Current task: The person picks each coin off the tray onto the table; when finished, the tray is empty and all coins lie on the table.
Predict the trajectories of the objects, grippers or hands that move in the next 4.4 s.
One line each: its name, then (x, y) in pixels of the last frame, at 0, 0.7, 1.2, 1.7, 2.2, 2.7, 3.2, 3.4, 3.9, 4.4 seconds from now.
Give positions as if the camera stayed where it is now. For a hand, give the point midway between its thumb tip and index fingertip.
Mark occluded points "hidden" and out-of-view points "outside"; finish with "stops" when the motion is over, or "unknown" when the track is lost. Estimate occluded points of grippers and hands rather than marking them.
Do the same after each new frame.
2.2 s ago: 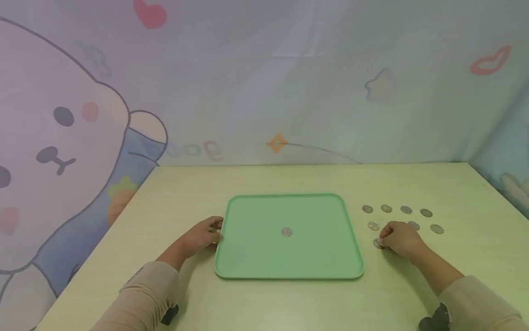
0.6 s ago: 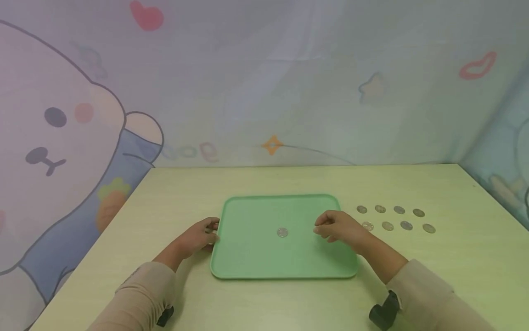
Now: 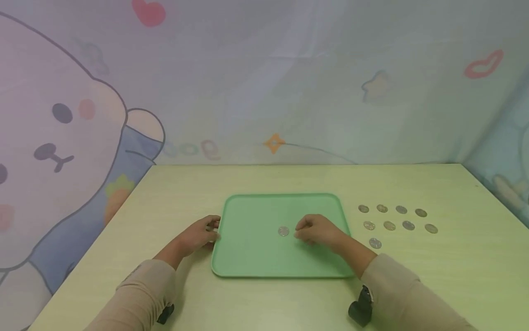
silver coin: (283, 231) (283, 231) (283, 232) (284, 233) (294, 228) (308, 229) (338, 232) (354, 233) (388, 240) (397, 245)
right hand: (292, 227) (280, 225) (280, 227) (282, 226) (289, 222) (305, 222) (334, 225) (349, 227) (379, 232) (387, 238)

